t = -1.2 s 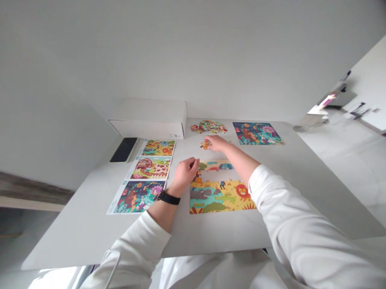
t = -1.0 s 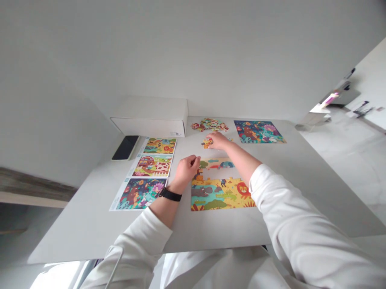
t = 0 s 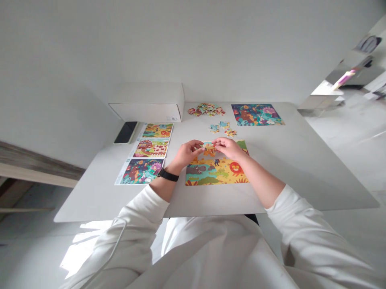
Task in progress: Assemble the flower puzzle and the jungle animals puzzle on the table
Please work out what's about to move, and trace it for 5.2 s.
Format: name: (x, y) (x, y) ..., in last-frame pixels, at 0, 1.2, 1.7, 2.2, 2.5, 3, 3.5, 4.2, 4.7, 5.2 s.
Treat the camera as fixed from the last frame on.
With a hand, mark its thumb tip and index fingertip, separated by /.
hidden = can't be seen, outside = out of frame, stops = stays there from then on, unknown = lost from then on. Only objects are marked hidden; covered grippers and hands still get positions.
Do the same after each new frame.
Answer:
orange puzzle piece: (209, 149) (200, 150) stops
left hand: (206, 149)/(203, 146) (194, 145)/(196, 143) (196, 151)/(196, 148) (196, 153)/(196, 147) (196, 153)/(196, 147) (199, 155)/(198, 148) (198, 151)/(200, 147) (212, 185)/(216, 160) (204, 150)/(204, 145) (191, 138)/(192, 141)
right hand: (213, 146)/(211, 144) (211, 155)/(205, 153) (209, 158)/(204, 156) (208, 159)/(204, 157) (208, 159)/(204, 157) (208, 159)/(205, 159) (214, 155)/(210, 151) (239, 152)/(242, 145) (241, 142)/(243, 137) (230, 134)/(234, 130)

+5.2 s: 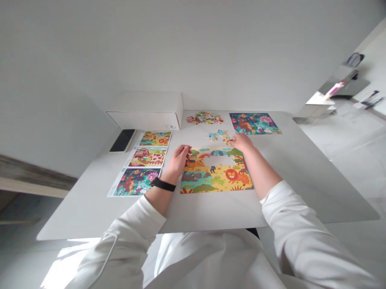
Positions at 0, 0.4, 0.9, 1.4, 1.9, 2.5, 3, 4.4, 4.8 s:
yellow and pink puzzle piece: (230, 140) (230, 141) (221, 142) (211, 153) (211, 153) (207, 156) (206, 159) stops
left hand: (189, 147)/(190, 149) (189, 147)/(191, 150) (198, 141)/(194, 142) (209, 150)/(204, 156) (206, 150)/(203, 156) (201, 151)/(201, 156) (200, 156)/(200, 152) (205, 164)/(209, 160) (215, 164)/(219, 161)
right hand: (229, 142)/(232, 139) (228, 145)/(231, 139) (221, 143)/(224, 141) (212, 153)/(216, 153) (215, 153)/(216, 146) (215, 160)/(210, 157) (213, 164)/(209, 162) (212, 165)/(211, 168) (214, 158)/(209, 159)

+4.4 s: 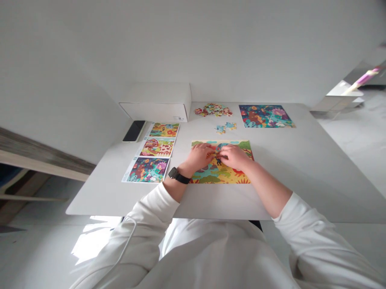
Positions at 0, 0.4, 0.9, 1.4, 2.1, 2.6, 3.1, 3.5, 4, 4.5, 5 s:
light blue puzzle piece: (221, 128) (221, 128) (221, 128) (221, 128) (222, 129) (224, 143) (220, 146) (222, 147) (235, 140) (237, 143) (234, 143)
left hand: (211, 156)/(216, 153) (222, 156)/(227, 153) (231, 167)/(238, 163) (213, 154)/(212, 147) (218, 162)/(215, 148) (215, 146)/(214, 143) (217, 146)/(213, 150) (217, 147)/(215, 151) (219, 160)/(219, 148) (223, 176)/(224, 158) (219, 173)/(220, 156)
right hand: (219, 157)/(217, 160) (222, 151)/(216, 152) (229, 147)/(225, 143) (232, 132)/(230, 128) (223, 132)/(221, 125) (225, 141)/(225, 139) (223, 145)/(224, 143) (224, 145)/(225, 143) (236, 139)/(238, 137) (235, 140)/(239, 140) (235, 140)/(238, 140)

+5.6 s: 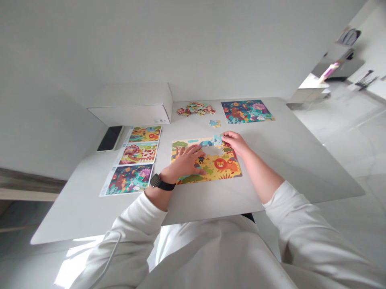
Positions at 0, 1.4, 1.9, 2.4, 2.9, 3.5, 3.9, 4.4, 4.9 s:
light blue puzzle piece: (217, 140) (217, 148) (217, 149) (213, 150) (210, 151) (207, 150) (207, 150) (207, 150) hidden
blue and yellow puzzle piece: (215, 124) (215, 124) (215, 124) (215, 124) (215, 124) (214, 124) (216, 123) (212, 139) (205, 148)
left hand: (205, 172)/(205, 155) (206, 168)/(206, 156) (206, 168)/(205, 156) (206, 168)/(205, 154) (205, 165)/(205, 151) (197, 150)/(200, 149) (197, 150)/(199, 150) (198, 147)/(199, 145) (199, 150)/(199, 151)
right hand: (219, 138)/(221, 137) (220, 149)/(220, 146) (220, 150)/(219, 146) (219, 153)/(215, 150) (217, 151)/(213, 150) (218, 127)/(217, 122) (218, 129)/(219, 123) (215, 134)/(215, 130) (208, 146)/(208, 142)

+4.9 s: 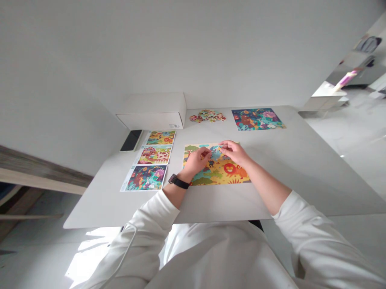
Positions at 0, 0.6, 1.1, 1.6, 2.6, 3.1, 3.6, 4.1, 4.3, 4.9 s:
left hand: (210, 154)/(210, 155) (209, 153)/(211, 153) (208, 156)/(211, 151) (211, 156)/(210, 152) (209, 153)/(210, 146) (207, 157)/(210, 150) (211, 160)/(213, 156) (211, 161)/(213, 156) (211, 161)/(214, 157) (213, 162)/(217, 152)
right hand: (219, 150)/(218, 146) (220, 150)/(221, 145) (222, 151)/(220, 146) (220, 150)/(221, 148) (219, 153)/(218, 145) (221, 153)/(218, 147) (220, 157)/(218, 149) (221, 159)/(218, 153) (221, 159)/(218, 154) (217, 158)/(215, 149)

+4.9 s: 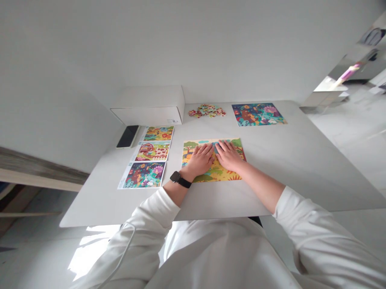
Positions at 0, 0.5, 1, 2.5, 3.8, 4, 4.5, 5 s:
jungle animals puzzle: (214, 160) (212, 160) (213, 160) (265, 143) (267, 137) (270, 137) (274, 138) (274, 138)
left hand: (213, 158)/(216, 148) (205, 149)/(201, 139) (203, 171)/(207, 160) (249, 160)/(245, 149) (252, 152)/(249, 141) (247, 147)/(245, 136) (204, 125)/(203, 117) (204, 110)/(203, 105)
right hand: (217, 155)/(214, 145) (216, 151)/(221, 139) (222, 170)/(219, 155) (284, 162)/(278, 154) (283, 152)/(277, 144) (268, 153)/(262, 144) (232, 131)/(227, 125) (208, 111)/(210, 105)

